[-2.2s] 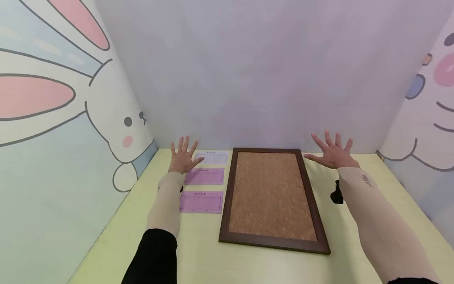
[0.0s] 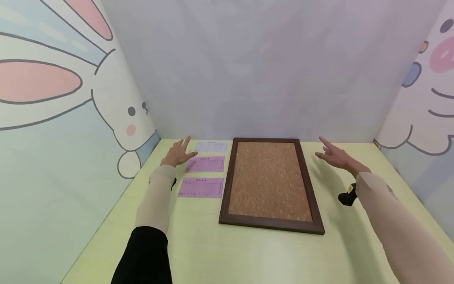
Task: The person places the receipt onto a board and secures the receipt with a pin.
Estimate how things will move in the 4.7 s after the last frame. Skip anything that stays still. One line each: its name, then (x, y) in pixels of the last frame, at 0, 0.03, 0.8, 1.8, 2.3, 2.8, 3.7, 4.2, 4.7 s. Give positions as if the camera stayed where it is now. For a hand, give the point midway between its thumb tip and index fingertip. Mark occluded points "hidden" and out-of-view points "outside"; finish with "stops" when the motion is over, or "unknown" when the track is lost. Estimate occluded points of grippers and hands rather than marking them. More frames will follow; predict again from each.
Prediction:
white paper receipt: (211, 147) (211, 147) (211, 147) (211, 147) (212, 146) (211, 147) (206, 145) (203, 136) (202, 129)
left hand: (191, 145) (191, 145) (193, 147) (197, 147) (198, 149) (197, 150) (188, 148) (184, 141) (183, 134)
right hand: (321, 146) (321, 147) (308, 166) (306, 167) (307, 167) (308, 168) (307, 167) (308, 166) (303, 144)

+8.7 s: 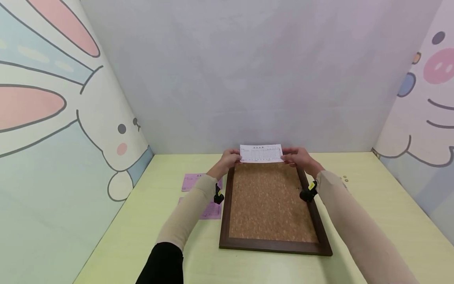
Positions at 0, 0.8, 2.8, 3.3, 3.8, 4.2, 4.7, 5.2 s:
white paper receipt: (261, 154) (262, 164) stops
small metal pin: (339, 178) (339, 178) (339, 178) (339, 178) (326, 177) (317, 176) stops
left hand: (241, 157) (243, 164) stops
right hand: (283, 156) (282, 164) (344, 173) (347, 182) unknown

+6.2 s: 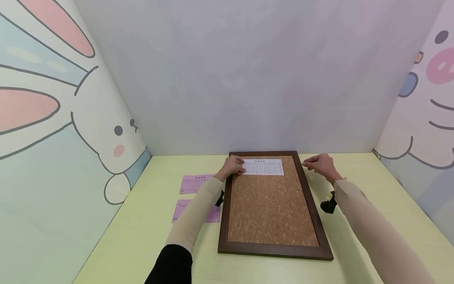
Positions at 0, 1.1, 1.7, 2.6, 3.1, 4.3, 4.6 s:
small metal pin: (302, 164) (272, 159) (261, 158) (258, 160) stops
right hand: (307, 164) (276, 159) (264, 158) (262, 160) stops

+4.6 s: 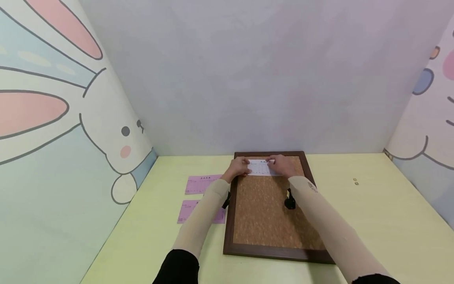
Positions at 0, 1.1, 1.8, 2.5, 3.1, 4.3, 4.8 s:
pink paper receipt: (202, 184) (202, 184) (202, 184) (202, 184) (207, 186) (204, 184) (201, 170)
left hand: (251, 168) (252, 169) (219, 172) (194, 181) (193, 181) (190, 181) (184, 168)
right hand: (269, 163) (312, 174) (311, 175) (312, 174) (310, 174) (310, 174) (309, 165)

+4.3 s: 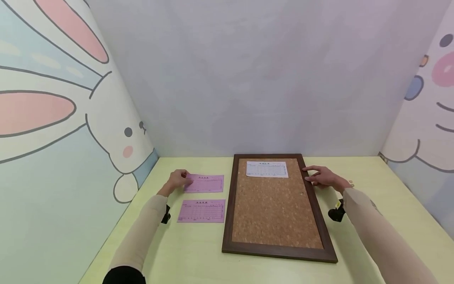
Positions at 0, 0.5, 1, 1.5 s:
pink paper receipt: (204, 183) (201, 169) (216, 157) (237, 163)
left hand: (190, 181) (185, 168) (198, 158) (220, 164)
right hand: (308, 175) (306, 167) (296, 160) (273, 161)

